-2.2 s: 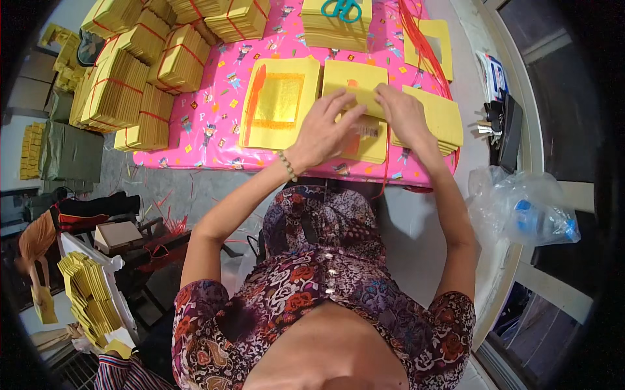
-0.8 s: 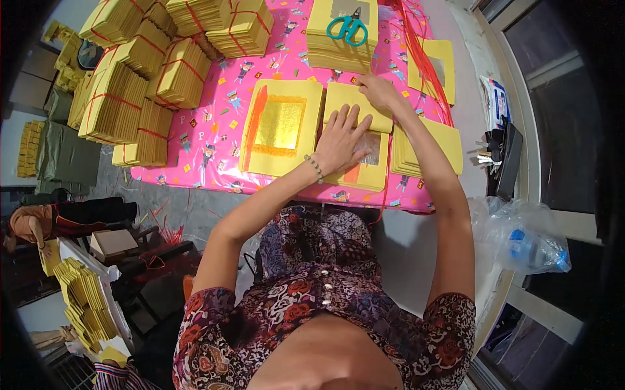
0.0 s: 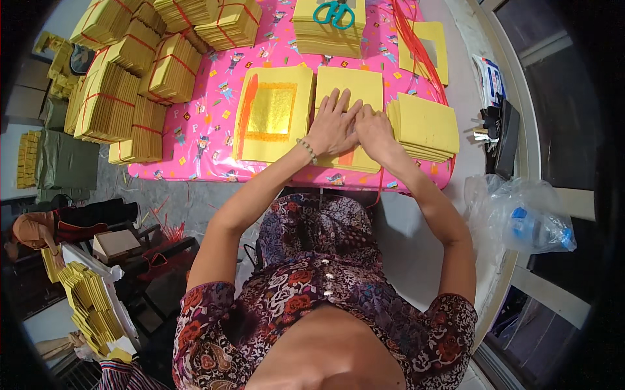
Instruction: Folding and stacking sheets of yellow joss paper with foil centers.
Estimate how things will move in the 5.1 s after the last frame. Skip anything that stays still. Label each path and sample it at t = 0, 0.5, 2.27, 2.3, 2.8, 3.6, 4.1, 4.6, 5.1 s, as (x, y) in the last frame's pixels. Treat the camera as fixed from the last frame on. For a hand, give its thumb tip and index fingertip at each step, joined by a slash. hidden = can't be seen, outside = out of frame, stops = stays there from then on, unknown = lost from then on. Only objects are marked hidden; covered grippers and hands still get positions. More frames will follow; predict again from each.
yellow joss paper with silver foil: (352, 92) (348, 90) (343, 71) (342, 67) (421, 103) (417, 123) (417, 119) (425, 122) (425, 122)
yellow joss paper with silver foil: (350, 158) (350, 158) (350, 158) (350, 158) (350, 158) (350, 158) (350, 158) (351, 134) (348, 133)
left hand: (361, 133)/(358, 100) (346, 135)/(340, 103) (323, 72)/(308, 60) (321, 70)/(305, 56) (404, 110)/(395, 104) (401, 132)/(389, 127) (366, 139)/(363, 121) (333, 162)/(335, 145) (333, 158)/(334, 146)
right hand: (363, 130)/(363, 115) (360, 129)/(357, 112) (358, 102)/(363, 98) (358, 100)/(365, 95) (450, 126)/(455, 121) (441, 136)/(451, 129) (438, 130)/(441, 122) (360, 166)/(363, 157) (362, 161)/(367, 159)

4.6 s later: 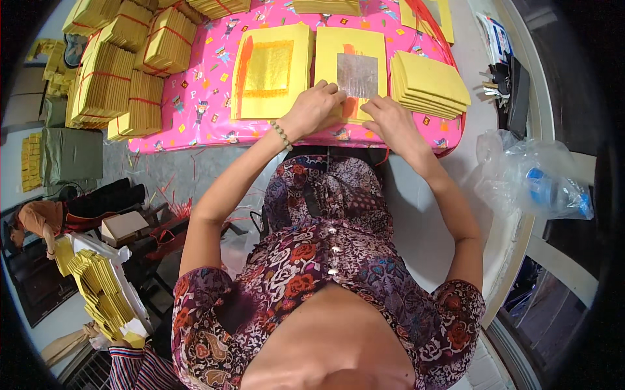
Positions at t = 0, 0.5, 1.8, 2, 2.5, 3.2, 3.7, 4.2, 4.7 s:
yellow joss paper with silver foil: (352, 75) (348, 75) (347, 75) (348, 74) (349, 72) (349, 64) (347, 56) (345, 50) (341, 41)
left hand: (338, 119)/(339, 102) (337, 115)/(338, 103) (340, 117)/(338, 103) (342, 120)/(339, 100) (342, 114)/(336, 100) (341, 100)/(346, 91) (342, 93)/(344, 87) (341, 98)/(349, 87) (348, 89)/(357, 64)
right hand: (367, 123)/(368, 113) (368, 118)/(373, 115) (368, 119)/(371, 107) (367, 117)/(372, 107) (367, 118)/(370, 104) (368, 100)/(366, 90) (367, 90)/(366, 83) (366, 92)/(366, 87) (368, 62)/(369, 58)

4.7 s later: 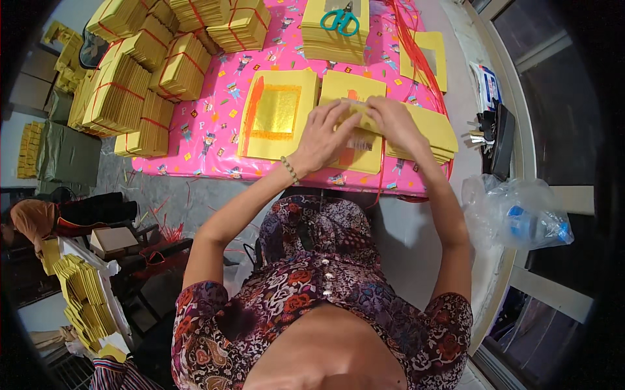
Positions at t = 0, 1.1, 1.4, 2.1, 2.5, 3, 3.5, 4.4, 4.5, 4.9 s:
yellow joss paper with silver foil: (353, 102) (360, 93) (359, 94) (359, 95) (360, 95) (358, 96) (359, 95) (357, 92) (359, 91) (368, 61)
left hand: (348, 137)/(360, 114) (365, 132)/(364, 96) (366, 131)/(363, 94) (368, 133)/(367, 94) (368, 133)/(368, 94) unknown
right hand: (369, 112)/(370, 108) (371, 82)/(374, 82) (368, 79)/(367, 78) (357, 79)/(359, 76) (358, 80)/(358, 74) (357, 81)/(357, 76) (358, 81)/(359, 74) (370, 105)/(373, 103) (381, 86)/(384, 88) (400, 87)/(402, 83)

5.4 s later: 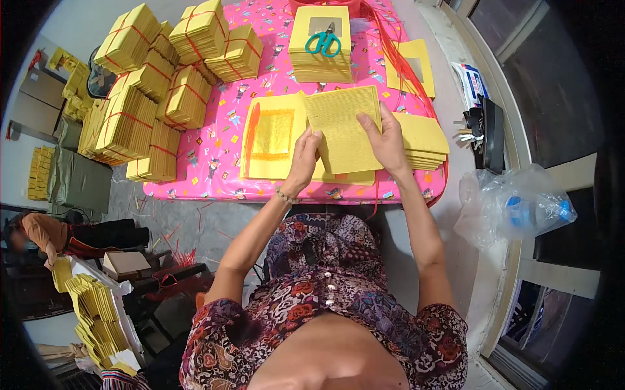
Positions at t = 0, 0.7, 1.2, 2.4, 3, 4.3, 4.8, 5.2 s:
yellow joss paper with silver foil: (345, 129) (341, 144) (329, 126) (328, 126) (339, 128) (390, 127) (414, 129) (411, 136)
left hand: (318, 130)/(328, 123) (329, 132)/(332, 124) (297, 109)/(299, 106) (291, 125)/(299, 119) (301, 128)/(300, 122) (365, 138)/(365, 126) (398, 129)/(388, 134) (394, 140)/(383, 140)
right hand: (358, 114)/(357, 106) (354, 127)/(353, 120) (354, 131)/(349, 123) (342, 165)/(346, 167) (340, 155)/(345, 146) (399, 147)/(395, 140) (437, 138)/(441, 140) (433, 146)/(438, 148)

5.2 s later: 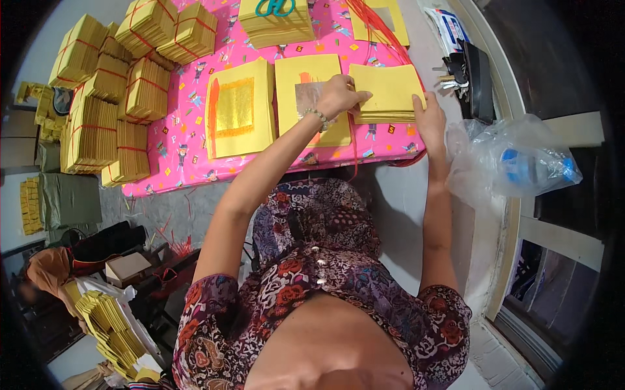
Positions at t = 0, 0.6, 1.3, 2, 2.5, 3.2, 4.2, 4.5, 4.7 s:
left hand: (370, 94)/(358, 96) (352, 96)/(342, 87) (312, 145)/(311, 123) (315, 146)/(313, 124) (314, 147)/(312, 125) (313, 143)/(307, 135) (314, 139)/(305, 134) (314, 141)/(308, 131) (308, 134)/(310, 114)
right hand: (414, 97)/(421, 100) (400, 100)/(405, 93) (374, 97)/(373, 89) (313, 63)/(312, 52) (317, 63)/(315, 52) (337, 142)/(337, 134) (335, 139)/(334, 130) (337, 136)/(331, 130) (332, 116)/(331, 112)

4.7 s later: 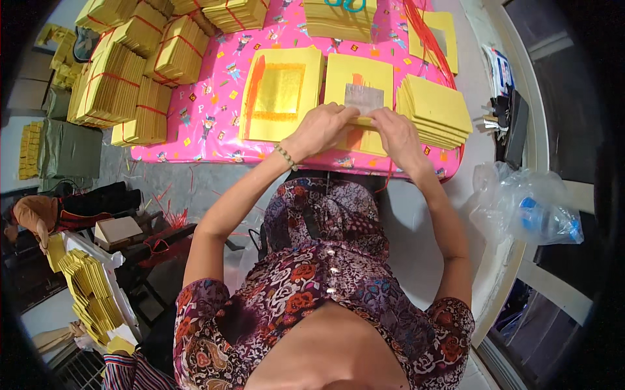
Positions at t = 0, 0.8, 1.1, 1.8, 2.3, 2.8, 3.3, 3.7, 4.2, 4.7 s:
yellow joss paper with silver foil: (359, 93) (362, 76) stops
left hand: (346, 133)/(352, 115) (367, 122)/(371, 82) (370, 121)/(371, 82) (371, 122)/(371, 85) (372, 121)/(369, 86) (366, 121)/(368, 86) (361, 116)/(355, 83) (358, 120)/(350, 88) (361, 121)/(354, 89) (354, 120)/(346, 93)
right hand: (376, 122)/(375, 118) (367, 59)/(369, 57) (366, 60)/(366, 58) (370, 62)/(359, 56) (369, 62)/(359, 53) (371, 116)/(372, 93) (367, 118)/(372, 94) (368, 115)/(363, 92) stops

